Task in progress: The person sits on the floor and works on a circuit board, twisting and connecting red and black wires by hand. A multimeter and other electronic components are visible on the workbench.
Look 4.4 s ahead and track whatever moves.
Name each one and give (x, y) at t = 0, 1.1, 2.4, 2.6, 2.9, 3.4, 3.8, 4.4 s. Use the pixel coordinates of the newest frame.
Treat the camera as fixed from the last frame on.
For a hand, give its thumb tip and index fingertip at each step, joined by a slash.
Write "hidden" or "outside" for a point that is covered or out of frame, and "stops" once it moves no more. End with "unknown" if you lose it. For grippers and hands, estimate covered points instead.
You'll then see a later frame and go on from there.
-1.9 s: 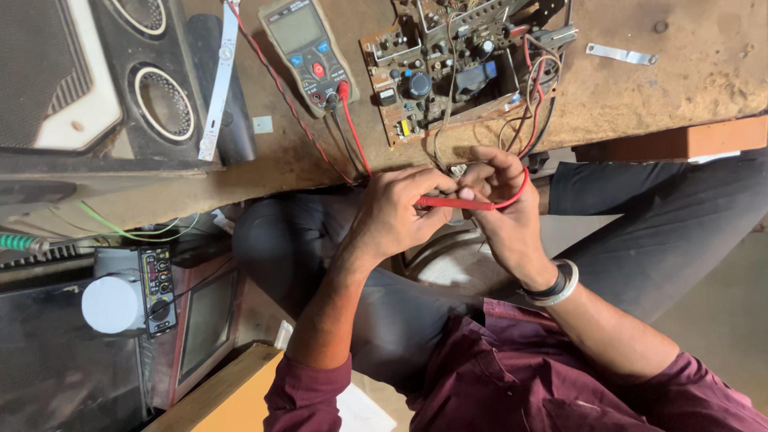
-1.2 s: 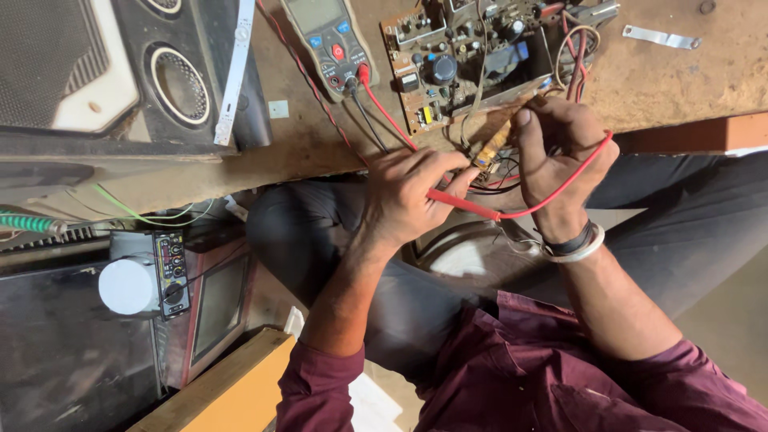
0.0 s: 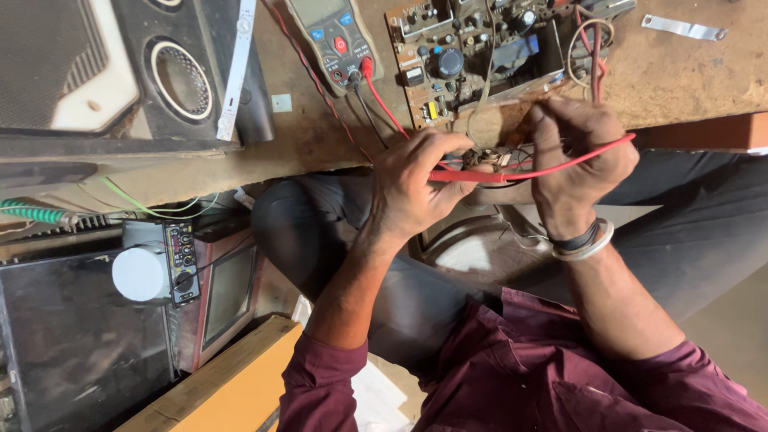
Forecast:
red multimeter probe: (463, 176) (418, 226) (189, 216) (258, 118) (285, 104) (295, 90) stops
small flat metal blade: (684, 29) (684, 29) (684, 29) (684, 29) (654, 52) (690, 37) (697, 85) hidden
red wire with suction cap: (596, 72) (596, 72) (596, 72) (596, 72) (596, 72) (596, 72) (558, 132) (544, 171)
left hand: (485, 174)/(463, 146) (426, 269)/(447, 158) (169, 180)/(136, 134) (251, 70)/(230, 42) (257, 63)/(243, 21) (347, 118)/(350, 102) (539, 164)/(512, 147) (511, 211)/(482, 213)
right hand: (543, 104)/(560, 99) (512, 194)/(519, 194) unknown

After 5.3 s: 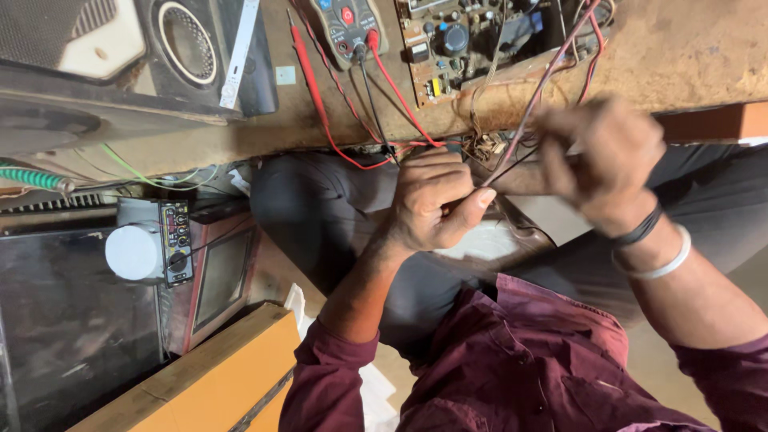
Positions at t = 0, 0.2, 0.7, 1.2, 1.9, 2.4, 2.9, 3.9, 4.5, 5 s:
red wire with suction cap: (518, 134) (523, 136) (517, 138) (510, 138) (511, 128) (529, 112) (519, 118) (502, 118) (493, 108) (485, 116)
left hand: (492, 191)/(445, 205) (486, 194)/(442, 207) (486, 195)/(445, 207) (482, 193)/(440, 208) (478, 191)/(438, 206) (480, 189)/(442, 203) (471, 186)/(437, 202) (439, 164)/(450, 174) (423, 159)/(442, 173) (423, 158)/(440, 177)
right hand: (550, 121)/(540, 118) (581, 121)/(573, 124) (545, 131)/(532, 132) (545, 111)/(526, 119) (558, 71)/(545, 67) (513, 137)/(499, 124) (529, 109)/(516, 101) (521, 102)/(504, 97) (525, 82)/(521, 66) (506, 104)/(496, 96)

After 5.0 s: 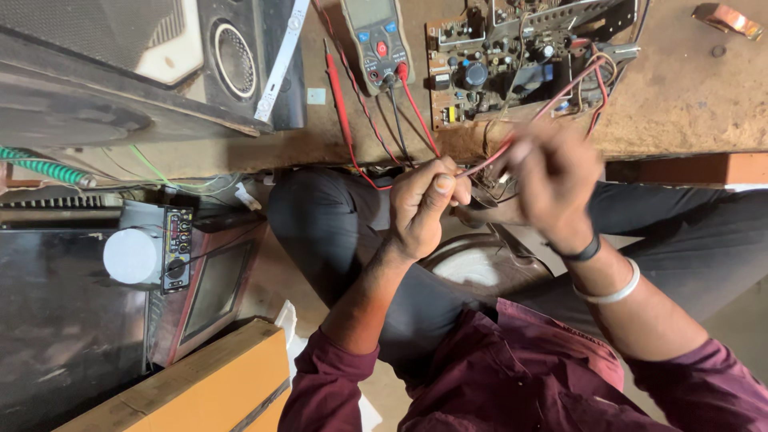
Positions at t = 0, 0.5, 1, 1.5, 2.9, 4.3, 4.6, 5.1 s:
red wire with suction cap: (506, 146) (511, 148) (531, 147) (537, 139) (539, 128) (533, 143) (537, 174) (539, 157)
left hand: (449, 179)/(460, 198) (455, 183)/(463, 199) (464, 187)/(465, 200) (460, 190)/(460, 206) (481, 177)/(477, 173) (493, 182)/(483, 173) (517, 203)/(532, 189) (506, 199)/(519, 182)
right hand: (527, 137)/(517, 129) (519, 139)/(517, 126) (550, 114)/(541, 103) (607, 80)/(603, 62) (607, 68)/(600, 58) (558, 145)/(543, 122) (585, 118)/(573, 100) (566, 144)/(554, 126)

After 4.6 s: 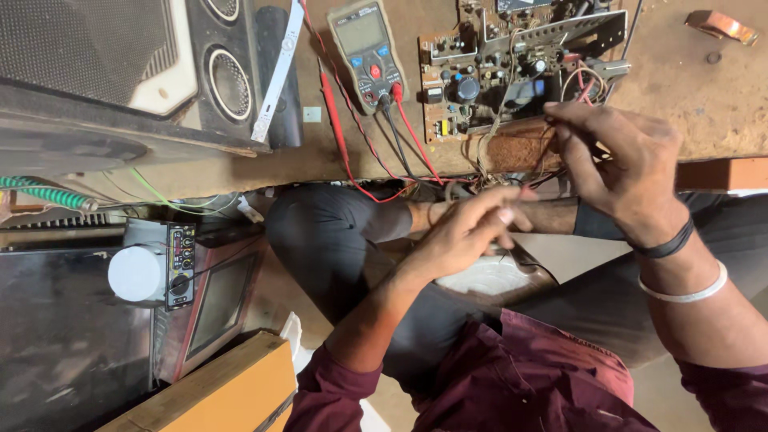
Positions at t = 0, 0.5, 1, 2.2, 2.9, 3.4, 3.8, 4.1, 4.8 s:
red wire with suction cap: (528, 180) (528, 163) (516, 165) (523, 167) (530, 160) (529, 169) (534, 164) (542, 158) (532, 160)
left hand: (510, 209)/(525, 194) (499, 205)/(511, 188) (473, 191)/(485, 170) (478, 194)/(489, 177) (478, 196)/(489, 179) (473, 189)/(491, 170) stops
right hand: (570, 124)/(557, 107) (554, 149)/(541, 133) (544, 158)/(534, 142) (540, 159)/(529, 148) (554, 143)/(555, 136) (561, 151)/(560, 145) (569, 146)/(561, 147) (537, 166)/(536, 154) (565, 148)/(553, 135)

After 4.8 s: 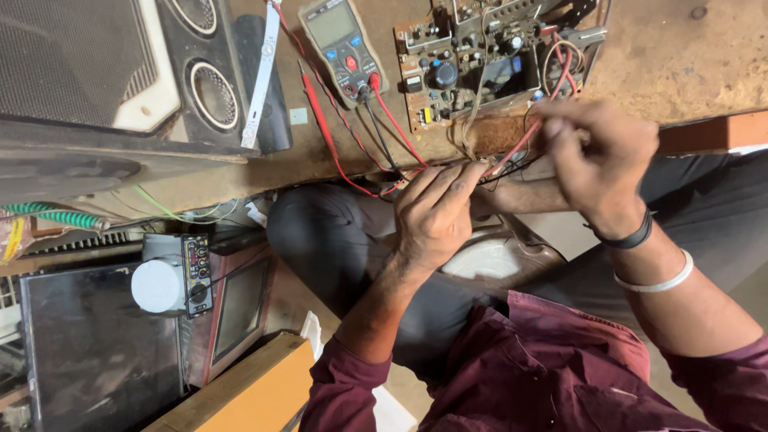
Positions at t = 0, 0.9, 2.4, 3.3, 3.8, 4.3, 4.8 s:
red wire with suction cap: (518, 146) (524, 172) (518, 172) (529, 147) (524, 147) (511, 164) (507, 160)
left hand: (464, 183)/(476, 162) (495, 222)/(518, 168) (498, 234)/(515, 173) (517, 184)/(512, 169) (509, 203)/(510, 185) (493, 209)/(498, 188) (493, 216)/(482, 196)
right hand: (551, 132)/(537, 120) (546, 164)/(532, 159) (535, 191)/(522, 190) (565, 133)/(556, 107) (561, 125)/(541, 90) (534, 174)/(500, 135) (581, 96)/(549, 53)

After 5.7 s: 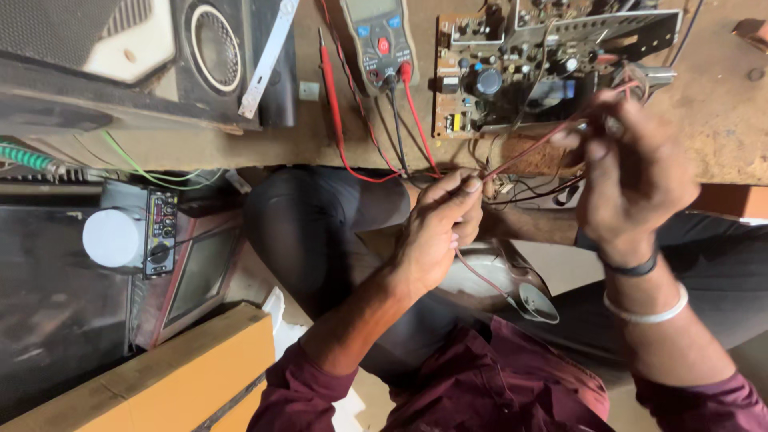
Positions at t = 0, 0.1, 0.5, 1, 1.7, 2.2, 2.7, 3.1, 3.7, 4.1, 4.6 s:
red wire with suction cap: (522, 154) (530, 158) (524, 164) (544, 148) (554, 145) (556, 162) (543, 170) (550, 161) (554, 150) (541, 156) (551, 148)
left hand: (473, 189)/(475, 202) (475, 194)/(483, 205) (505, 197)/(495, 166) (526, 163)/(524, 161) (515, 174)/(530, 175) (537, 187)/(544, 190) (522, 197)/(525, 173) (510, 189)/(530, 180) (501, 184)/(514, 177) stops
right hand: (602, 133)/(622, 105) (598, 116)/(613, 84) (574, 125)/(583, 99) (590, 119)/(601, 94) (559, 154)/(549, 139) (591, 133)/(587, 111) (581, 153)/(584, 133) (580, 147)/(589, 120) (565, 172)/(527, 151) (587, 154)/(553, 122) (567, 170)/(537, 149)

